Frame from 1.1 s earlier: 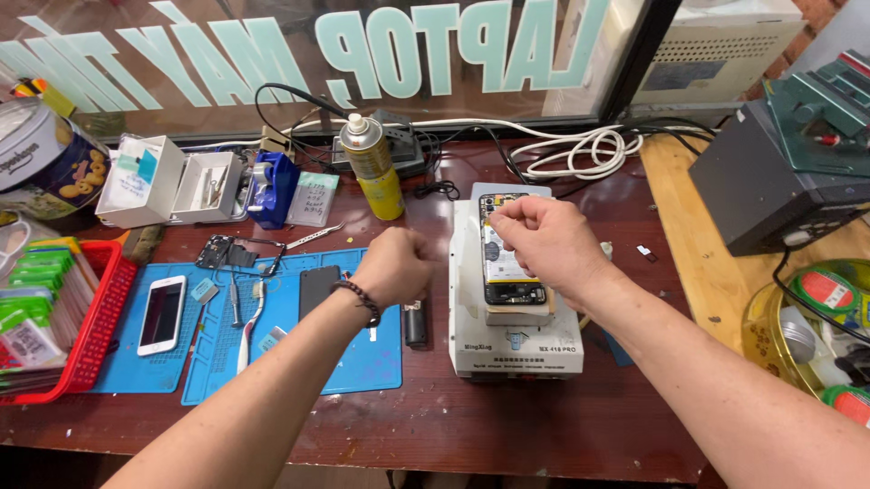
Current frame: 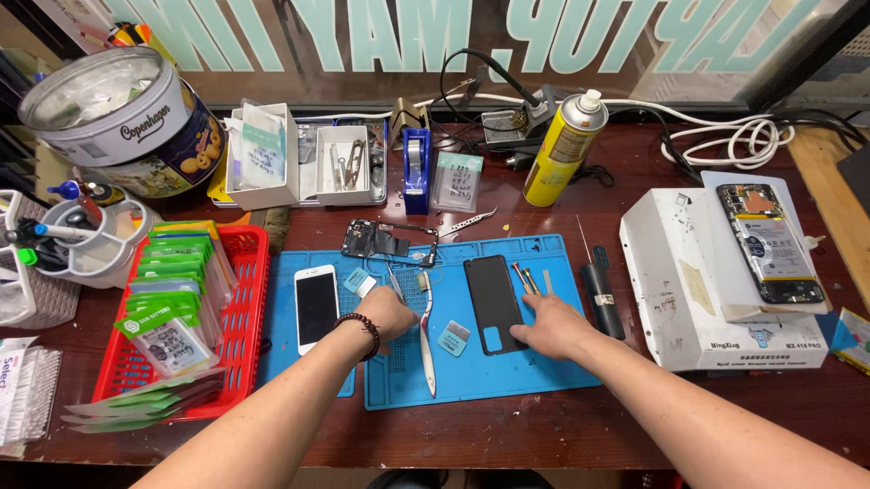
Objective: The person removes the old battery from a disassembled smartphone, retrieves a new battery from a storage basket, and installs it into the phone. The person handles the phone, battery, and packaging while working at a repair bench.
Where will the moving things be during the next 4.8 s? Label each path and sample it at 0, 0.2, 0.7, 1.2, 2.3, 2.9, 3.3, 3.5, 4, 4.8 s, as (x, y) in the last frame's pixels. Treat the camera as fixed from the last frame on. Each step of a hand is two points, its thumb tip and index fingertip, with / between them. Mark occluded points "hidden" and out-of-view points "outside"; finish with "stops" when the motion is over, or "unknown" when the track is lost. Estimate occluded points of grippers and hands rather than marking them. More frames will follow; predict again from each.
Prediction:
red plastic basket of battery packs: (188, 323) (188, 323) (188, 323) (211, 310) (337, 323) outside hidden hidden hidden hidden
bunch of green and clear battery packets: (147, 402) (147, 402) (147, 402) (210, 335) (328, 346) outside hidden hidden hidden hidden
left hand: (418, 317)/(406, 322) (424, 321)/(412, 321) (276, 317)/(288, 301) (179, 340)/(182, 323) (250, 271)/(286, 274) outside unknown
right hand: (516, 332)/(530, 296) (520, 326)/(533, 293) (390, 300)/(392, 295) (252, 339)/(272, 309) (406, 368)/(411, 321) outside unknown

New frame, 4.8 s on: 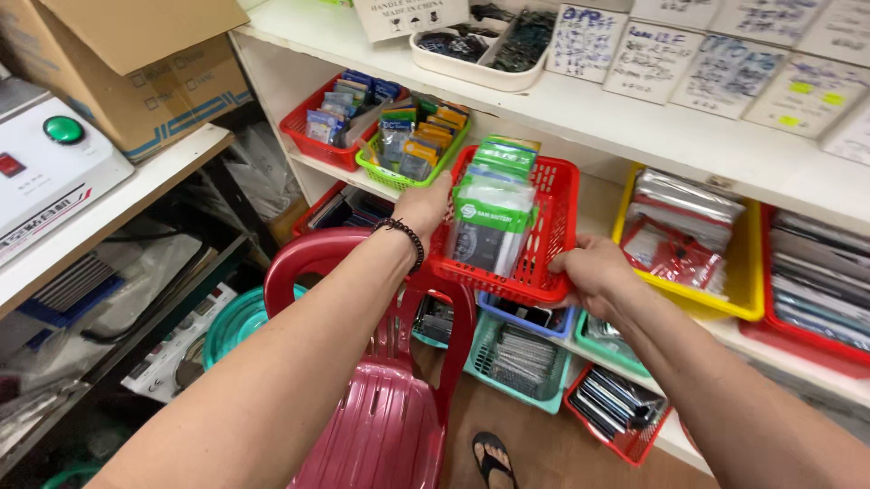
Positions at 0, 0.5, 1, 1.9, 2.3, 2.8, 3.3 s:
red plastic basket of battery packs: (506, 220) (483, 178) (468, 167) hidden hidden hidden hidden
bunch of green and clear battery packets: (487, 231) (469, 186) (452, 182) hidden hidden hidden hidden
left hand: (448, 173)/(449, 201) (412, 169)/(418, 199) (375, 170)/(388, 186) unknown
right hand: (550, 263)/(543, 248) (504, 205)/(502, 201) (469, 158)/(472, 151) unknown

